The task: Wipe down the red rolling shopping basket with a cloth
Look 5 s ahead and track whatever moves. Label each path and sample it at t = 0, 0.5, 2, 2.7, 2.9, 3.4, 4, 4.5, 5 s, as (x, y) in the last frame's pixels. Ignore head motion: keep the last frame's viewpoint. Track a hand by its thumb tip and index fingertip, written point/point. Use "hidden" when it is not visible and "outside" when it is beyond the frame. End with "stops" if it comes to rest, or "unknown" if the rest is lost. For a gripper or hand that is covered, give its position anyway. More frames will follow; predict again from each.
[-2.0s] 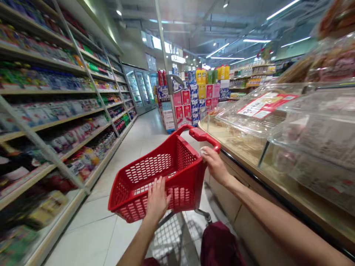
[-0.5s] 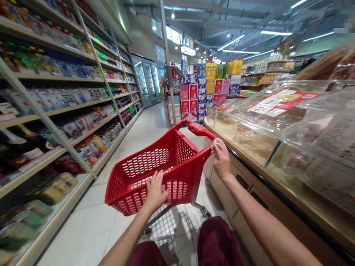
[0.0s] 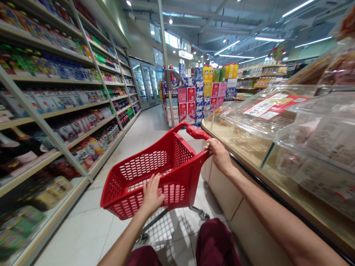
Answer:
red rolling shopping basket: (156, 176) (157, 176) (168, 179) (166, 177) (165, 178) (166, 177) (166, 177) (166, 175) (165, 178)
small white cloth: (209, 144) (188, 156) (129, 206) (146, 195) (157, 208) (161, 208) (169, 208) (175, 185) (188, 172)
left hand: (159, 194)/(161, 176) (161, 194)/(162, 176) (116, 222)/(125, 198) (122, 215)/(128, 194) (144, 212)/(148, 193) (166, 220)/(169, 216) (139, 210)/(146, 190) (151, 204)/(155, 184) (161, 203)/(164, 182)
right hand: (212, 151)/(205, 144) (191, 164)/(185, 163) (132, 224)/(127, 220) (154, 211)/(146, 207) (160, 213)/(151, 211) (161, 216)/(160, 202) (165, 213)/(159, 212) (177, 197)/(170, 195) (191, 187)/(184, 182)

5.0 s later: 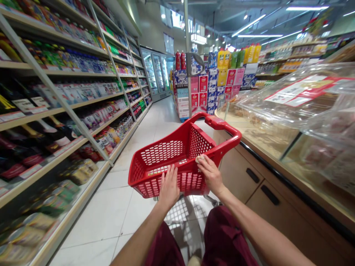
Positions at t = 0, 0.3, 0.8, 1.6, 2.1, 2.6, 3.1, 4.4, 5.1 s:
small white cloth: (200, 160) (205, 158) (214, 160) (232, 137) (220, 139) (198, 152) (202, 150) (214, 142) (194, 154)
right hand: (202, 174)/(196, 168) (208, 172)/(201, 167) (218, 170)/(211, 164) (229, 139)/(222, 137) (221, 143)/(215, 143) (205, 154)/(199, 153) (208, 152)/(201, 151) (214, 148)/(207, 144) (200, 155)/(193, 153)

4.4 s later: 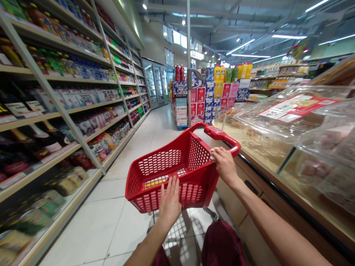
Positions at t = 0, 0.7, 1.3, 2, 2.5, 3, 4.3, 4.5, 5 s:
red rolling shopping basket: (176, 174) (177, 174) (177, 169) (182, 165) (182, 168) (182, 164) stops
small white cloth: (213, 154) (193, 166) (204, 154) (184, 167) (191, 166) (185, 178) (203, 196) (200, 182) (183, 202)
left hand: (175, 200)/(179, 180) (177, 200)/(178, 179) (168, 201)/(166, 180) (157, 208)/(157, 188) (164, 219)/(165, 199) (158, 207)/(162, 186) (172, 201)/(177, 183) (171, 199)/(178, 182) (170, 198)/(177, 184)
right hand: (213, 160)/(206, 155) (199, 167)/(192, 164) (204, 158)/(198, 155) (186, 172)/(181, 169) (191, 172)/(184, 171) (188, 183)/(182, 181) (209, 199)/(202, 194) (206, 191)/(201, 182) (186, 205)/(179, 202)

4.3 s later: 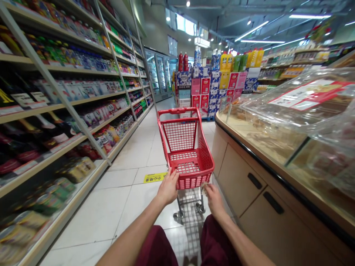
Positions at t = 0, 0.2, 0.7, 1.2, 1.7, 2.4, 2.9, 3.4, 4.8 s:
small white cloth: (204, 186) (202, 172) (184, 191) (190, 192) (177, 199) (192, 173) (199, 189) (205, 179) (184, 189)
left hand: (173, 189)/(178, 173) (172, 187)/(179, 172) (171, 186)/(179, 174) (188, 204)/(191, 210) (179, 213)/(184, 211) (178, 185)/(183, 171) (178, 184)/(183, 171) (177, 185)/(182, 173) (175, 182)/(180, 167)
right hand: (210, 190)/(203, 184) (207, 181)/(202, 173) (187, 194)/(180, 191) (195, 193)/(193, 187) (183, 202)/(176, 194) (194, 187)/(187, 182) (200, 191)/(192, 189) (210, 187)/(201, 181) (187, 194)/(178, 191)

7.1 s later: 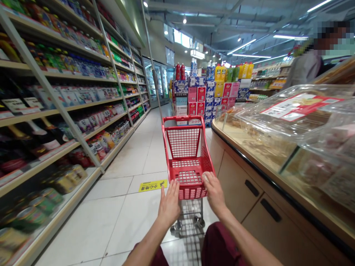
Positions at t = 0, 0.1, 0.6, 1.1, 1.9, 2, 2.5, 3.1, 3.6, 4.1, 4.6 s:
red rolling shopping basket: (187, 160) (187, 160) (188, 160) (188, 161) (189, 161) (189, 161) (188, 161) (189, 160) (189, 160) (184, 160) (181, 165)
small white cloth: (205, 177) (209, 177) (194, 180) (192, 179) (190, 180) (206, 177) (210, 178) (191, 179) (205, 179) (214, 178) (206, 191)
left hand: (174, 206)/(179, 182) (174, 205)/(179, 183) (175, 204)/(180, 183) (175, 203)/(180, 183) (178, 202)/(182, 183) (177, 203)/(182, 183) (176, 204)/(181, 183) (177, 205)/(184, 184) (178, 193)/(182, 179) (186, 188)/(185, 191) (190, 186)/(188, 175)
right hand: (204, 186)/(198, 177) (207, 185)/(202, 176) (198, 189)/(192, 180) (198, 189)/(190, 181) (195, 191)/(188, 183) (205, 186)/(199, 177) (208, 187)/(203, 177) (197, 191)/(190, 183) (207, 189)/(200, 180) (216, 181)/(210, 173) (212, 201)/(204, 190)

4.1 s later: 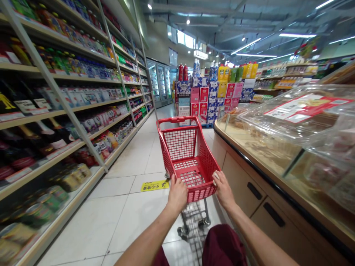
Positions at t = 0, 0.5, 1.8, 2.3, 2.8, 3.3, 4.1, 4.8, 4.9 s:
red rolling shopping basket: (186, 161) (182, 165) (168, 171) (170, 171) (171, 172) (173, 172) (177, 174) (175, 172) (176, 171)
small white cloth: (215, 180) (207, 193) (199, 176) (206, 173) (220, 176) (202, 176) (184, 177) (171, 175) (166, 173)
left hand: (187, 189)/(187, 192) (191, 188)/(189, 176) (174, 188)/(175, 172) (177, 191)/(177, 174) (178, 192)/(178, 175) (166, 189)/(164, 172) (132, 184)/(126, 168) (151, 188)/(150, 171) (154, 187)/(155, 170)
right hand: (217, 183)/(211, 175) (213, 203)/(205, 192) (206, 180)/(198, 172) (212, 179)/(204, 172) (218, 178)/(211, 169) (208, 180)/(200, 171) (188, 180)/(183, 173) (177, 177)/(170, 170) (170, 178)/(163, 170)

